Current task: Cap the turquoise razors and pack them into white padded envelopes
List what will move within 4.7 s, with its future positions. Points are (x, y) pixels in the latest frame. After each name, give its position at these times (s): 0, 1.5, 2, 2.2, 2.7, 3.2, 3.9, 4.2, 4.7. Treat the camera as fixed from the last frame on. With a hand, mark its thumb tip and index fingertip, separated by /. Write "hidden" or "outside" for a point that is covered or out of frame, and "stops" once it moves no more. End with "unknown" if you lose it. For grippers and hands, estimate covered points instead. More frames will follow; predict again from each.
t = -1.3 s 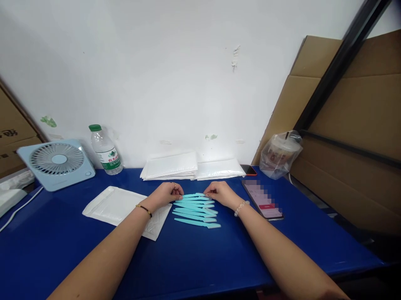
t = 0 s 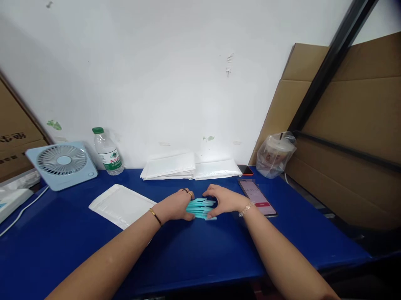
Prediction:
white padded envelope: (124, 209) (155, 227) (145, 218) (151, 220) (154, 211) (161, 214) stops
bunch of turquoise razors: (200, 208) (199, 191) (199, 198) (199, 192) (207, 194) (202, 200) (208, 200) stops
left hand: (194, 219)/(196, 201) (179, 218)/(179, 190) (194, 201)/(189, 197) (190, 211)/(176, 181) (179, 213)/(183, 181) (189, 222)/(193, 185) (189, 222)/(190, 189) stops
right hand: (210, 220)/(202, 197) (212, 199)/(210, 194) (204, 201)/(203, 197) (209, 196)/(209, 194) (218, 195)/(217, 194) (208, 203)/(204, 198) (216, 206)/(214, 199) (219, 206)/(217, 200) (220, 192)/(213, 193)

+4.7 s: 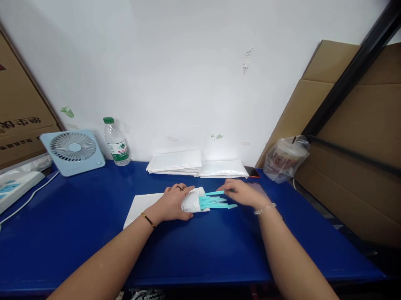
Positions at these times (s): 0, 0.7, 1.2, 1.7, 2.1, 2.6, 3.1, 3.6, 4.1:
bunch of turquoise razors: (214, 201) (209, 202) (209, 200) (218, 197) (218, 193) (214, 198) (209, 201) (206, 201) (201, 202)
left hand: (193, 218)/(196, 186) (192, 216)/(199, 188) (193, 216)/(198, 184) (189, 212)/(195, 183) (189, 211)/(195, 182) (189, 211)/(196, 182) (190, 212)/(198, 183) (191, 211)/(197, 182) (195, 198)/(195, 186)
right hand: (226, 192)/(218, 193) (217, 209)/(212, 201) (218, 204)/(211, 200) (237, 199)/(233, 198) (235, 201)/(233, 197) (231, 206)/(227, 199) (219, 203)/(214, 200) (213, 192)/(207, 181) (209, 178)/(202, 177)

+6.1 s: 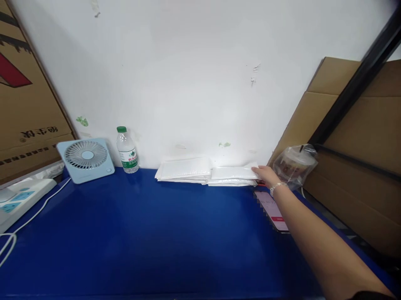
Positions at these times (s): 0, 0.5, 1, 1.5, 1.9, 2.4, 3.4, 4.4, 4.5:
white padded envelope: (184, 167) (183, 167) (197, 189) (196, 187) (203, 181) (193, 175) (181, 160) (151, 201) (151, 201)
right hand: (249, 169)/(249, 172) (209, 165)/(211, 167) (218, 185)/(218, 175) (219, 197)/(219, 194) (227, 187)/(220, 186) (219, 188)/(218, 193) (220, 193)/(225, 201) (226, 202)/(224, 201) (225, 203)/(224, 202)

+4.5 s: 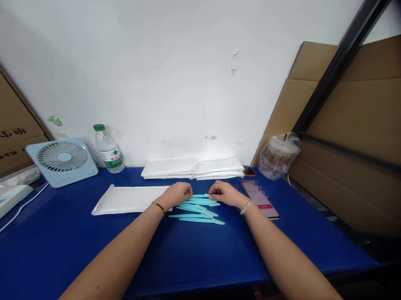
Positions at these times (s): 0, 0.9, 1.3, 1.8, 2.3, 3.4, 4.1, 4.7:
left hand: (191, 195)/(191, 197) (191, 195)/(191, 198) (193, 193)/(191, 191) (191, 192)/(189, 195) (196, 193)/(197, 186) (196, 201)/(194, 200) (198, 194)/(195, 190) (199, 205)/(196, 202)
right hand: (211, 197)/(210, 195) (212, 198)/(213, 198) (215, 194)/(215, 192) (217, 197)/(219, 196) (216, 204)/(215, 199) (217, 193)/(216, 195) (219, 189)/(218, 190) (213, 209)/(213, 208)

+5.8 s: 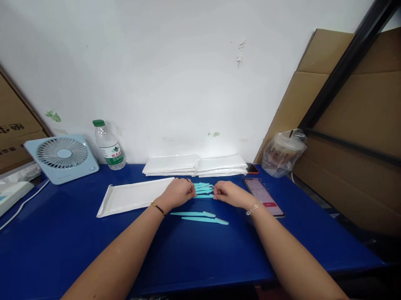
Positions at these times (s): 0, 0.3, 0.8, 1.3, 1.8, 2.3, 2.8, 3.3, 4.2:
turquoise razor: (205, 219) (205, 219) (205, 219) (205, 219) (204, 207) (203, 193) (206, 189) (201, 184) (197, 191)
turquoise razor: (193, 214) (193, 214) (195, 212) (198, 196) hidden hidden hidden hidden hidden
left hand: (196, 195)/(193, 197) (197, 194)/(195, 196) (197, 214)/(195, 211) (196, 193)/(194, 194) (199, 207)/(198, 208) (199, 197)/(199, 199) (206, 190)/(204, 200) (201, 185)/(199, 191) (192, 191)/(191, 195)
right hand: (214, 197)/(217, 198) (216, 196)/(217, 197) (217, 194)/(217, 196) (217, 191)/(219, 194) (215, 196)/(214, 198) (218, 188)/(217, 189) (230, 170)/(227, 168) (224, 171)/(221, 170) (216, 183)/(213, 185)

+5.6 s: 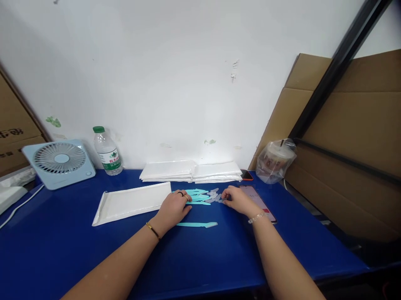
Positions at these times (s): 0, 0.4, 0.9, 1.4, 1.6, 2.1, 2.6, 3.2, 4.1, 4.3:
turquoise razor: (194, 203) (196, 205) (198, 212) (196, 216) stops
turquoise razor: hidden hidden hidden (194, 199) (194, 199) (196, 198) (195, 210) stops
turquoise razor: hidden hidden hidden hidden hidden hidden (195, 199) (195, 203) stops
left hand: (192, 206)/(193, 203) (191, 204)/(190, 206) (195, 211)/(193, 214) (186, 200)/(185, 199) (186, 198)/(186, 199) (188, 198)/(187, 200) (188, 202)/(191, 201) (188, 201)/(187, 203) (191, 206)/(189, 208) (186, 197)/(187, 193)
right hand: (225, 202)/(223, 201) (217, 204)/(218, 204) (213, 214)/(213, 214) (212, 206)/(212, 205) (213, 207)/(213, 208) (212, 200)/(211, 201) (219, 199)/(212, 198) (217, 195)/(215, 197) (212, 207)/(211, 205) (227, 192)/(222, 192)

